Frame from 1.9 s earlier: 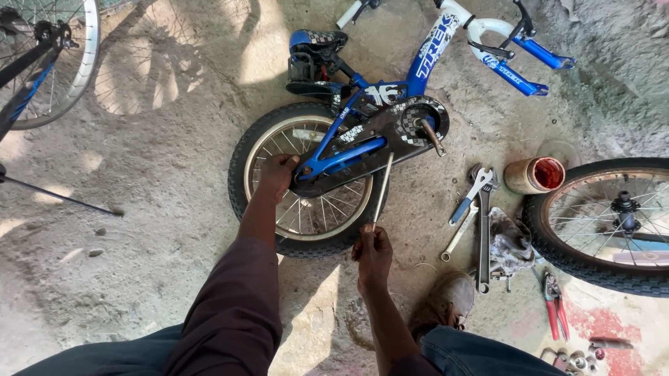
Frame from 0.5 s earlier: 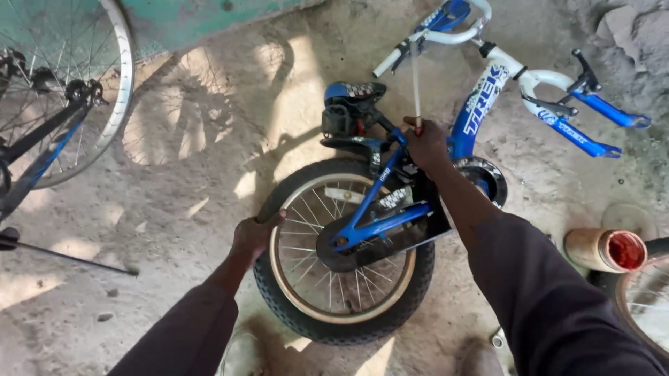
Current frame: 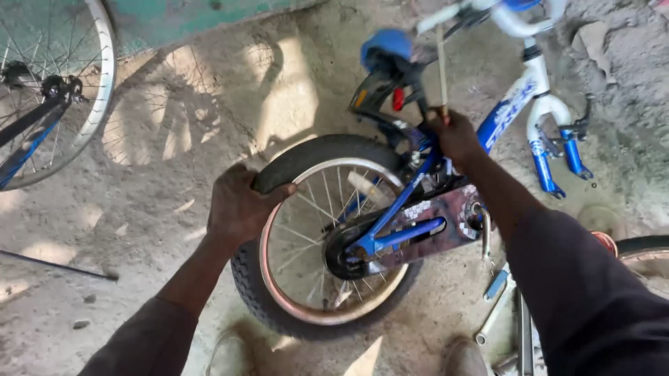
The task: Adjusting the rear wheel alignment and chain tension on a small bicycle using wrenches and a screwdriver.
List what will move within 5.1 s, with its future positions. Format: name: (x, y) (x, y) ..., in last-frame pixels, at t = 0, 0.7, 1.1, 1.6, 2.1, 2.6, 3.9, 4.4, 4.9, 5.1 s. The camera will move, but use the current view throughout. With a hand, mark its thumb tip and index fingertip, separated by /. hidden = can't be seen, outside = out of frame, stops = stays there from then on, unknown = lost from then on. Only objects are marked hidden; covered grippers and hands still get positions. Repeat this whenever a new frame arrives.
small blue and white Trek bicycle: (434, 172) (493, 184) (487, 196) (486, 194) (484, 186) stops
long screwdriver with red handle: (443, 89) (612, 131) (593, 143) (568, 177) (443, 225) (340, 264) (344, 258) (336, 250) (353, 231) (353, 229)
left hand: (294, 177)/(261, 191) (342, 231)/(333, 231) (342, 234)/(337, 216) (347, 239)/(342, 229) (349, 240)/(341, 223) (344, 243)/(338, 226) stops
right hand: (429, 113)/(427, 113) (539, 144)/(527, 137) (536, 152)/(527, 139) (531, 170)/(526, 165) (446, 242)/(436, 247) (362, 240)/(359, 222) (364, 233)/(359, 216) (361, 233)/(362, 220) (367, 228)/(359, 217) (370, 227)/(360, 219)

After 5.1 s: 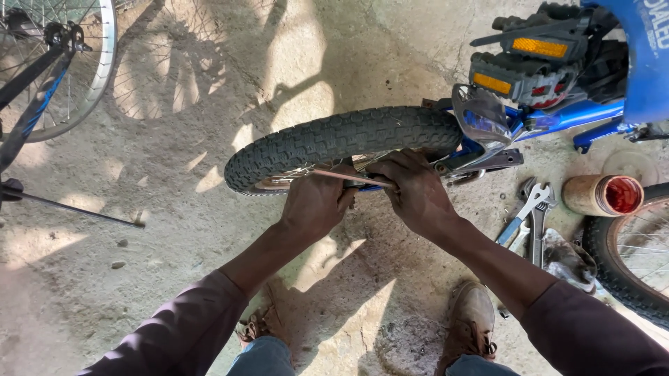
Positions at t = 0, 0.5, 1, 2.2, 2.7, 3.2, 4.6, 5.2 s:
small blue and white Trek bicycle: (502, 125) (498, 133) (499, 131) (498, 135) (501, 128) (545, 145) (625, 178) (655, 180)
long screwdriver with red handle: (361, 180) (356, 187) (356, 187) (354, 191) (358, 191) (387, 185) outside outside
small dark bolt and nut: hidden hidden hidden hidden hidden hidden (476, 135) (492, 124)
left hand: (352, 192)/(348, 175) (357, 189)/(354, 178) (352, 190)/(354, 174) (357, 192)/(359, 172) (356, 200)/(353, 182) (345, 114)/(329, 125) (487, 96)/(503, 87) (425, 66)/(516, 68)
right hand: (379, 177)/(368, 168) (375, 182)/(365, 169) (371, 182)/(366, 172) (380, 190)/(366, 175) (382, 190)/(367, 174) (397, 216)/(389, 201) outside outside

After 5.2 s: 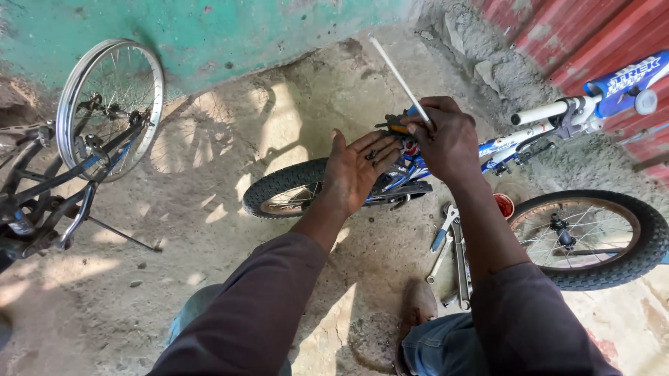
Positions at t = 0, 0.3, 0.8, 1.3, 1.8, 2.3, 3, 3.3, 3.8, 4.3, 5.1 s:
long screwdriver with red handle: (408, 92) (382, 128) (406, 83) (400, 114) (400, 106) (404, 105) (392, 120) stops
small dark bolt and nut: (371, 156) (381, 154) (367, 156) (390, 147) (395, 149) (395, 149) (394, 156) stops
left hand: (337, 132)/(378, 133) (341, 129)/(389, 129) (357, 137)/(376, 132) (358, 127)/(392, 123) (358, 128)/(398, 123) stops
right hand: (410, 124)/(405, 119) (401, 145)/(397, 139) (416, 109)/(407, 102) (406, 136)/(403, 132) (405, 137)/(405, 130) (407, 139)/(407, 132) (396, 154)/(410, 140) (395, 153)/(410, 141) (399, 148)/(413, 139) (405, 142)/(414, 135) (410, 137)/(413, 135)

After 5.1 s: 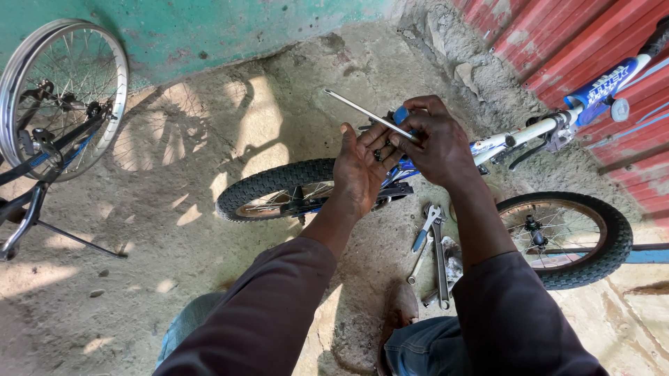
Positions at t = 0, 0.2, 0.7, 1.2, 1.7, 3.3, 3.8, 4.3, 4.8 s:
small blue and white Trek bicycle: (406, 169) (404, 169) (403, 169) (402, 169) (401, 172) (397, 177) (383, 176) (400, 185) (405, 169)
long screwdriver with red handle: (377, 118) (380, 119) (379, 120) (376, 127) (370, 132) hidden hidden hidden hidden
left hand: (341, 129)/(385, 121) (340, 128)/(384, 119) (341, 127)/(384, 119) (338, 128)/(381, 121) (349, 129)/(384, 121) (370, 153)/(382, 160) (361, 154)/(370, 173) (394, 147)/(398, 165) (408, 174)/(409, 187)
right hand: (395, 137)/(398, 135) (396, 142)/(398, 136) (397, 144)/(397, 139) (392, 144)/(395, 137) (384, 153)/(394, 144) unknown

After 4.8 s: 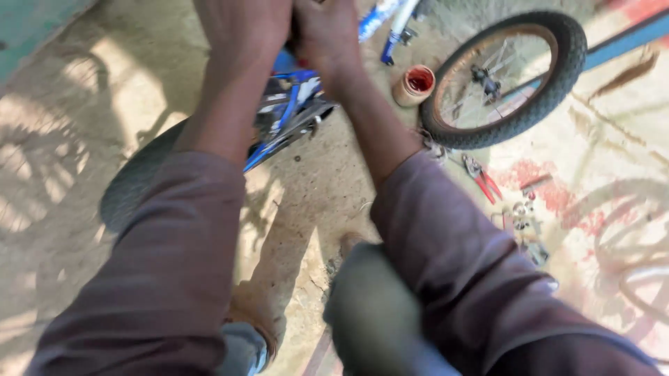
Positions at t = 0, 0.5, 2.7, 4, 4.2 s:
small blue and white Trek bicycle: (293, 94) (286, 78) (254, 39) (287, 87) (295, 90)
long screwdriver with red handle: hidden (337, 55) outside outside outside
left hand: (302, 98)/(313, 113) (379, 139)/(383, 151) (227, 54)/(186, 23) (236, 160)/(241, 149) (243, 156)/(236, 147)
right hand: outside/(294, 13) (304, 58)/(310, 53) outside outside outside

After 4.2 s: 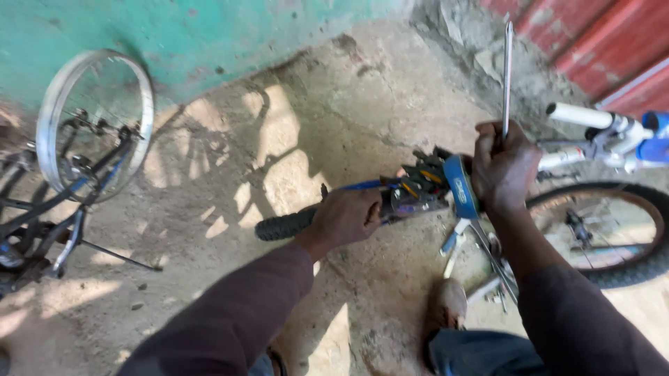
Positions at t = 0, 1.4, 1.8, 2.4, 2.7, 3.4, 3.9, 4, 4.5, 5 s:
small blue and white Trek bicycle: (434, 190) hidden hidden (392, 167) (397, 167) (415, 189) (398, 188) (396, 192) (394, 194) (391, 185)
long screwdriver with red handle: (507, 94) hidden hidden (464, 70) (450, 62) (444, 73) hidden hidden hidden (369, 291)
left hand: (380, 213)/(376, 206) (333, 181)/(331, 181) (335, 186)/(334, 186) (344, 165)/(341, 161) (366, 102)/(362, 103) (305, 166)/(299, 164) (300, 234)/(304, 237) (296, 229)/(299, 231) (303, 213)/(302, 219) (301, 208)/(302, 219)

